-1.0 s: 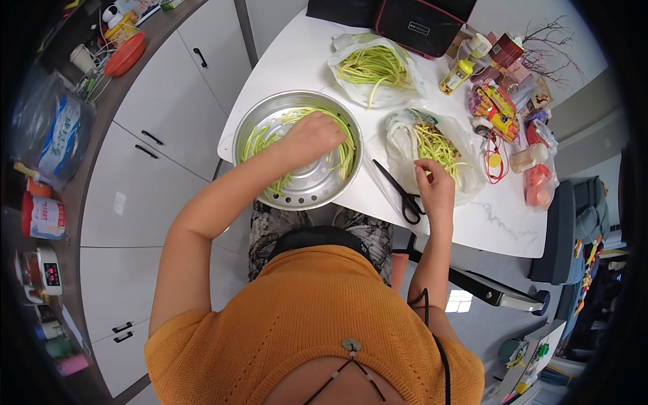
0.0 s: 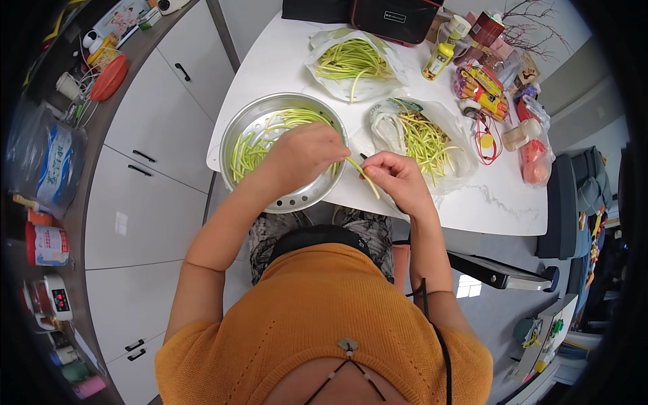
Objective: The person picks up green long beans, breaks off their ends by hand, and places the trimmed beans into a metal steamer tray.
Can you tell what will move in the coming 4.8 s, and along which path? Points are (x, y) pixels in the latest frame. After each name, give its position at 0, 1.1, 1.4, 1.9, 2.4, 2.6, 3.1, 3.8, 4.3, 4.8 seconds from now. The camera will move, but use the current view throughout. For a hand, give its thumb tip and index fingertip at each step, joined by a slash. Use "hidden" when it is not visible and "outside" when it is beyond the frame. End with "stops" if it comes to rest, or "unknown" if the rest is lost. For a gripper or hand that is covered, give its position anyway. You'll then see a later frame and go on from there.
green long bean: (356, 166) (368, 168) (365, 163) (363, 161) (373, 165) (376, 163) (379, 155) (381, 171) (337, 125) (323, 130)
left hand: (339, 161)/(345, 152) (361, 176)/(364, 167) (358, 170)/(358, 160) (355, 167)/(353, 161) (369, 173)/(365, 168) (373, 171)/(367, 169) (356, 166)/(359, 161) (365, 182)/(370, 185) (336, 134)/(343, 132) (319, 123)/(321, 124)
right hand: (366, 170)/(361, 169) (377, 168)/(375, 157) (380, 165)/(377, 156) (376, 165)/(377, 158) (382, 162)/(380, 157) (383, 159)/(381, 153) (396, 165)/(390, 150) (394, 160)/(389, 157) (382, 166)/(385, 162) (421, 147)/(428, 134)

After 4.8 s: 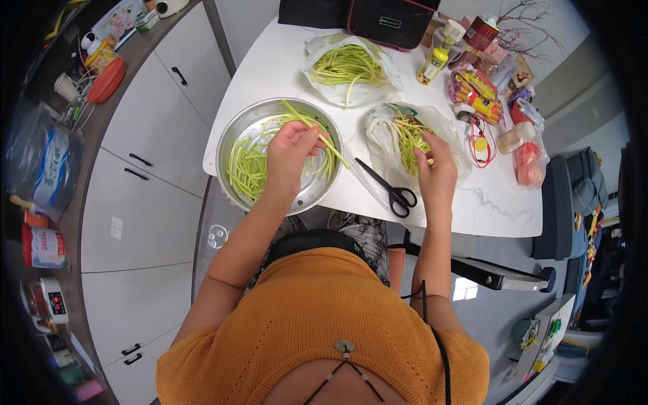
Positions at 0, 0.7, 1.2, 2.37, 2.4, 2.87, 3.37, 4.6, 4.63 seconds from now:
green long bean: (318, 135) (335, 145) (332, 147) (334, 136) (336, 136) (323, 145) (323, 145) hidden hidden
left hand: (314, 128)/(316, 129) (337, 146)/(335, 146) (345, 153)/(348, 156) (346, 153)/(352, 150) (348, 156)/(354, 153) (307, 155)/(310, 154) (279, 154)/(291, 147) (321, 149)/(321, 146) (322, 150)/(321, 146)
right hand: (415, 150)/(422, 137) (361, 173)/(366, 167) (369, 168)/(372, 163) (368, 177)/(366, 170) (369, 176)/(367, 169) (424, 143)/(424, 139) (429, 144)/(429, 138) (363, 165)/(369, 159) (363, 166)/(368, 160)

